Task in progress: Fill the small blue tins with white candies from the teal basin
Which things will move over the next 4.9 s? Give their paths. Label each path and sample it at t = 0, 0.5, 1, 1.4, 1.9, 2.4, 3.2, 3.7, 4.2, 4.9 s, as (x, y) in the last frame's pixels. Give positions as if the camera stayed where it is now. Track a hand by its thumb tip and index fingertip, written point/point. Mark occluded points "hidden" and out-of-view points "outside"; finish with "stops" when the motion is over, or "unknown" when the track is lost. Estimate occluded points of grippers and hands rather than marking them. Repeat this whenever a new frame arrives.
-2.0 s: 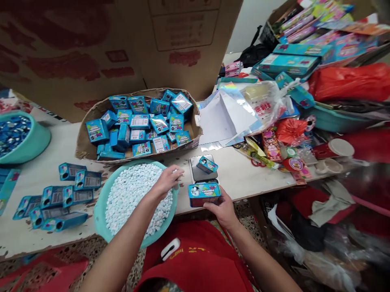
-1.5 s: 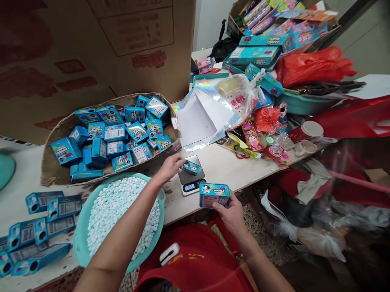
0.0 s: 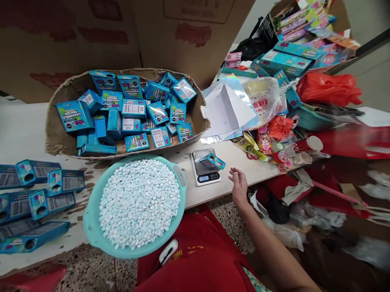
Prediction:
small blue tin: (212, 161) (212, 161) (214, 163) (166, 183) outside outside stops
small blue tin: hidden hidden hidden hidden (137, 115) (121, 114) (147, 212) (130, 227) (156, 202) (139, 215)
right hand: (236, 174)/(234, 169) (223, 173)/(227, 164) (212, 169)/(221, 158) (169, 188)/(168, 168) (122, 132)/(124, 122) (110, 128)/(113, 121) (145, 195)/(147, 180) (127, 242)/(125, 206) (153, 211)/(154, 192) (136, 222)/(133, 208)

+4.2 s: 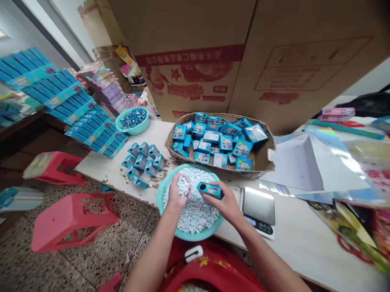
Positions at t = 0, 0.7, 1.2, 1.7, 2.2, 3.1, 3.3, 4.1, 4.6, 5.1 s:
small blue tin: (210, 191) (199, 191) (197, 193) (196, 189) (198, 187) (210, 196) (198, 199) (197, 197) (198, 195) (205, 191)
right hand: (205, 196)/(209, 187) (194, 196)/(195, 187) (193, 197)/(194, 188) (193, 194)/(195, 184) (198, 193)/(201, 183) (206, 199)/(210, 190) (196, 202)/(197, 193) (195, 199)/(197, 190) (195, 198)/(197, 189) (204, 194)/(207, 185)

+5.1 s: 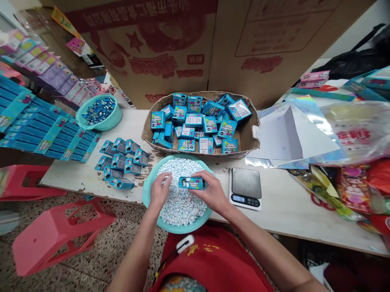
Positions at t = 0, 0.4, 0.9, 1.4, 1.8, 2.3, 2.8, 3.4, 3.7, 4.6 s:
small blue tin: (191, 183) (192, 180) (253, 185) stops
small blue tin: (164, 144) (164, 144) (166, 142) (194, 167) (204, 191) (205, 192) (189, 193) (189, 192) (187, 188) (190, 183)
left hand: (173, 177)/(174, 174) (182, 174)/(185, 171) (161, 143)/(165, 137) (188, 170)/(189, 158) (178, 174)/(173, 168) (181, 174)/(178, 175) (170, 174)/(170, 175) (175, 168)/(175, 170) (171, 166)/(173, 171) (164, 162)/(170, 164)
right hand: (190, 189)/(191, 179) (193, 184)/(194, 174) (250, 183)/(258, 179) (224, 188)/(236, 170) (204, 195)/(206, 183) (203, 192)/(206, 183) (187, 201)/(186, 189) (187, 196)/(186, 185) (186, 194)/(186, 183) (190, 190)/(191, 179)

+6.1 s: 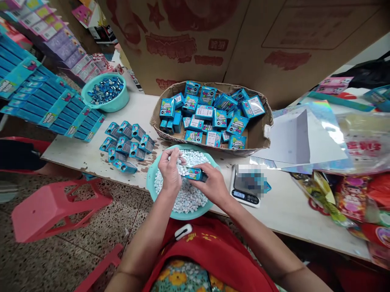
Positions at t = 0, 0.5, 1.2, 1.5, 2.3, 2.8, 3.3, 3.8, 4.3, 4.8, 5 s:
small blue tin: (255, 183) (255, 183) (255, 183) (255, 183) (255, 183) (238, 165) (228, 181) (209, 177) (199, 175) (187, 170) (150, 148)
small blue tin: (193, 174) (192, 175) (194, 173) (199, 179) (261, 218) (264, 181) (258, 179) stops
left hand: (177, 149)/(177, 153) (180, 146)/(180, 153) (184, 146)/(182, 153) (186, 150)/(184, 155) (250, 175)/(256, 168) (242, 170)/(243, 160) (201, 171)/(201, 165) (190, 169)/(190, 167) (189, 172)/(196, 169) (182, 173)/(188, 159) (155, 154)/(147, 143)
right hand: (191, 179)/(193, 169) (190, 178)/(191, 168) (194, 178)/(196, 167) (203, 186)/(207, 174) (267, 226)/(272, 215) (271, 186)/(277, 183) (231, 187)/(235, 179) (211, 184)/(215, 175) (197, 182)/(200, 171) (189, 176)/(193, 163) (198, 174)/(203, 161)

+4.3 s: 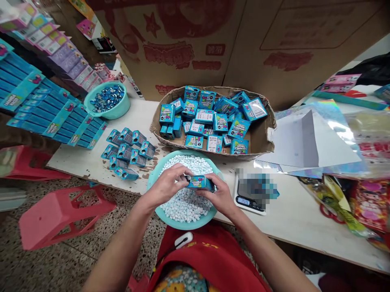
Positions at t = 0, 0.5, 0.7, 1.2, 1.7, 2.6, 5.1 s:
small blue tin: (199, 183) (187, 181) (146, 159) stops
small blue tin: (263, 187) (263, 187) (263, 187) (263, 187) (240, 183) (195, 184) (262, 185)
left hand: (188, 181)/(195, 178) (181, 183)/(187, 168) (154, 163)/(145, 151) (158, 161)/(154, 155) (194, 173)/(191, 175) (171, 157)/(175, 168) (178, 170)/(177, 174)
right hand: (197, 191)/(200, 179) (188, 186)/(193, 171) (198, 184)/(203, 169) (253, 200)/(269, 195) (239, 186)/(247, 178) (195, 191)/(199, 180) (208, 194)/(211, 182)

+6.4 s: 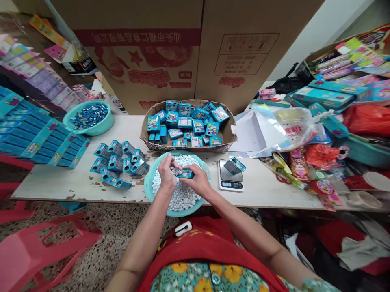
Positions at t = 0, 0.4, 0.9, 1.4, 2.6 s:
small blue tin: (185, 174) (187, 168) (201, 178) (193, 174) (187, 168)
left hand: (170, 153)/(175, 159) (177, 153)/(179, 156) (190, 165)/(188, 163) (175, 159)/(174, 163) (176, 145)/(176, 154)
right hand: (181, 177)/(182, 168) (183, 175)/(184, 164) (197, 185)/(200, 174) (189, 179)/(191, 170) (181, 173)/(182, 163)

